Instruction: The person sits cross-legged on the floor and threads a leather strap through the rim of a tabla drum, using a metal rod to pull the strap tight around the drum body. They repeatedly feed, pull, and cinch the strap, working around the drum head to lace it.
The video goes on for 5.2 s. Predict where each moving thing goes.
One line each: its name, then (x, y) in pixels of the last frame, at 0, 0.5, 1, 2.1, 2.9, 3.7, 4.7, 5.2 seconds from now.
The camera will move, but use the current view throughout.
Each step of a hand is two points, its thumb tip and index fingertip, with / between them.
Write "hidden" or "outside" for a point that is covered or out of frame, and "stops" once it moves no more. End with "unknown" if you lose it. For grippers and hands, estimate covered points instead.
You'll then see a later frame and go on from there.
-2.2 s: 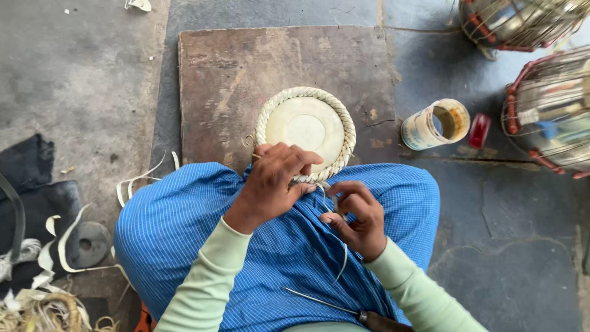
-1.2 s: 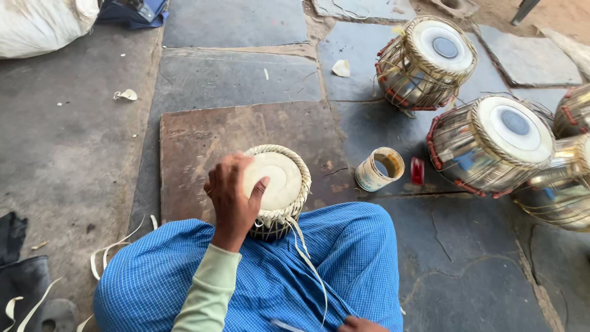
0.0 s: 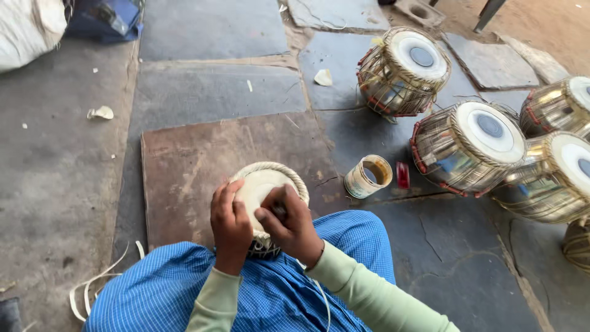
small tabla drum with braided rim: (267, 203) (262, 206) (256, 209) (267, 211) (268, 216) (261, 221) (262, 204) (262, 204)
metal awl with wooden handle: (277, 210) (366, 173) (404, 180) (321, 145) (271, 158) (259, 181) (256, 172) (256, 172)
long pale leather strap: (320, 290) (320, 290) (320, 290) (320, 290) (320, 290) (320, 290) (284, 288) (268, 310)
left hand: (237, 199)/(240, 182) (231, 202)/(235, 185) (262, 213)/(263, 205) (267, 226)/(266, 212) (265, 229)/(263, 212) (257, 220)/(252, 212) (253, 248)/(266, 244) (304, 304)/(304, 296)
right hand: (259, 215)/(268, 204) (379, 203)/(387, 179) (411, 187)/(423, 175) (363, 93)/(360, 81) (288, 100)/(280, 102) (237, 126)/(235, 136) (316, 286)/(314, 295) (297, 306)/(296, 301)

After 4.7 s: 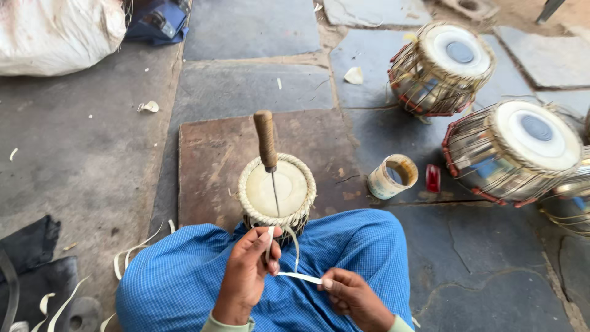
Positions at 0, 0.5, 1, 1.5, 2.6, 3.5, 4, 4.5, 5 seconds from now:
metal awl with wooden handle: (270, 164) (270, 164) (270, 164) (270, 164) (270, 164) (271, 164) (331, 64) (368, 271) (332, 286)
long pale leather strap: (290, 274) (273, 291) (272, 281) (277, 273) (276, 267) (284, 253) (284, 253) (284, 253) (288, 249)
left hand: (265, 234)/(278, 232) (310, 292)/(311, 285) (284, 271)/(289, 270) (277, 243)/(278, 237) (278, 239)/(277, 233) (284, 240)/(283, 219) (288, 234)/(291, 229) (279, 229)/(272, 208) (280, 228)/(271, 217)
right hand: (325, 278)/(323, 287) (302, 293)/(301, 288) (312, 273)/(313, 272) (303, 289)/(304, 289) (289, 241)/(290, 235) (261, 143)/(271, 113) (332, 69)/(342, 29) (306, 291)/(297, 286) (278, 229)/(285, 216)

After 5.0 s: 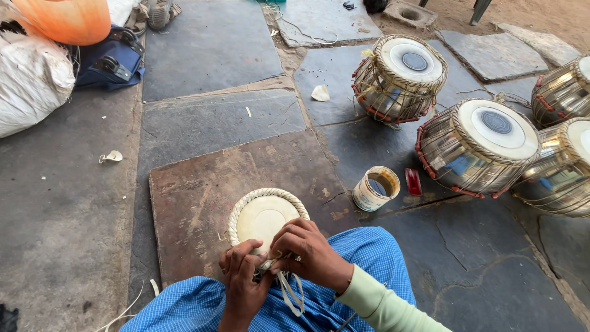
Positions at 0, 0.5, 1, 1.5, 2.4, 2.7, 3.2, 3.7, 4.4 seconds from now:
small tabla drum with braided rim: (268, 227) (266, 232) (267, 229) (266, 231) (266, 231) (265, 231) (265, 232) (265, 231) (260, 248)
long pale leather strap: (289, 293) (283, 297) (281, 280) (313, 224) (311, 246) (309, 219) (317, 237) (319, 261) (300, 243)
left hand: (274, 267)/(263, 258) (274, 270)/(261, 260) (275, 269)/(265, 258) (275, 269)/(266, 259) (274, 269)/(266, 261) (277, 273)/(267, 262) (277, 276)/(269, 263) (279, 276)/(269, 265) outside
right hand: (274, 272)/(279, 256) (290, 227)/(290, 217) (280, 236)/(286, 236) (291, 227)/(287, 233) (273, 257)/(279, 255) (281, 267)/(280, 254) (284, 241)/(285, 243) (268, 270)/(271, 260) (268, 253)/(276, 250)

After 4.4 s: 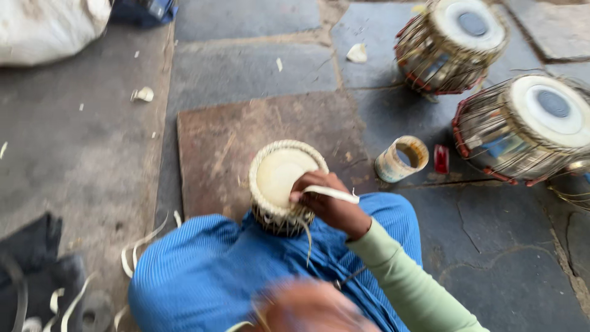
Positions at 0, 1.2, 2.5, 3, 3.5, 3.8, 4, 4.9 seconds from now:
small tabla drum with braided rim: (287, 184) (287, 184) (293, 184) (292, 183) (289, 185) (290, 193) (294, 195) (294, 188)
metal awl with wooden handle: (343, 282) (351, 281) (376, 158) (295, 145) (284, 146) (278, 146) (268, 127) (292, 162)
long pale leather strap: (324, 192) (317, 172) stops
left hand: (365, 311)/(371, 289) (350, 323)/(362, 306) (289, 178)/(286, 172) (290, 180)/(285, 173) (287, 179)/(284, 176) (286, 177)/(281, 176) (283, 181)/(278, 177) (281, 172)/(277, 162)
right hand: (290, 199)/(297, 198) (324, 307)/(317, 293) (411, 141)/(408, 139) (356, 100)/(338, 109) (254, 82)/(250, 101) (260, 92)/(254, 103) (235, 83)/(237, 100) (282, 117)/(273, 113)

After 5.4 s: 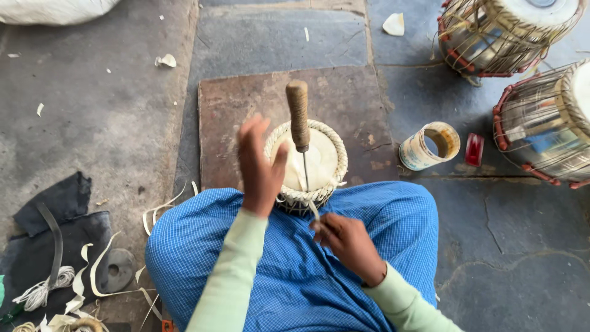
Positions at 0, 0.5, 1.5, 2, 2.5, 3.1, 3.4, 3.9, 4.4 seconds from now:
small tabla drum with braided rim: (305, 166) (305, 166) (305, 166) (305, 166) (305, 166) (305, 166) (305, 166) (303, 187) (310, 165)
short pale leather strap: (316, 216) (311, 219) (302, 209) (297, 207) (304, 206) (307, 203) stops
left hand: (284, 147)/(265, 132) (312, 214)/(311, 213) (309, 217)/(300, 219) (300, 207)/(289, 211) (307, 209)/(296, 212) (316, 213)/(306, 209) (295, 200)/(285, 190) (320, 126)/(313, 111) (328, 139)/(316, 121)
right hand: (315, 226)/(314, 226) (313, 233)/(310, 240) (312, 221)/(317, 218) (334, 211)/(334, 207) (320, 216)/(320, 210) (322, 204)/(326, 201) (322, 203)/(326, 200) (286, 119)/(316, 75) unknown

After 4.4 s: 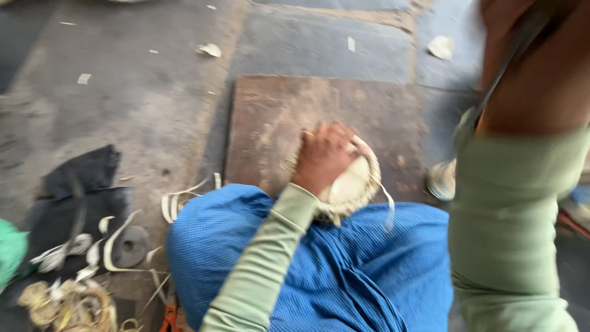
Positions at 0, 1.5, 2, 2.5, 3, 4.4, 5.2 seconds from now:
metal awl with wooden handle: hidden (346, 293) (346, 293) (346, 293) hidden (494, 224) (317, 109)
long pale leather strap: (385, 196) (385, 196) (385, 196) (377, 191) (371, 187) (363, 188) (363, 188)
short pale leather strap: (336, 219) (341, 201) (360, 203) (366, 184) hidden hidden hidden
left hand: (365, 156)/(356, 136) (341, 214)/(332, 201) (349, 219)/(335, 204) (349, 190)/(343, 182) (350, 183)/(348, 184) (348, 176)/(345, 166) (352, 177)/(348, 168)

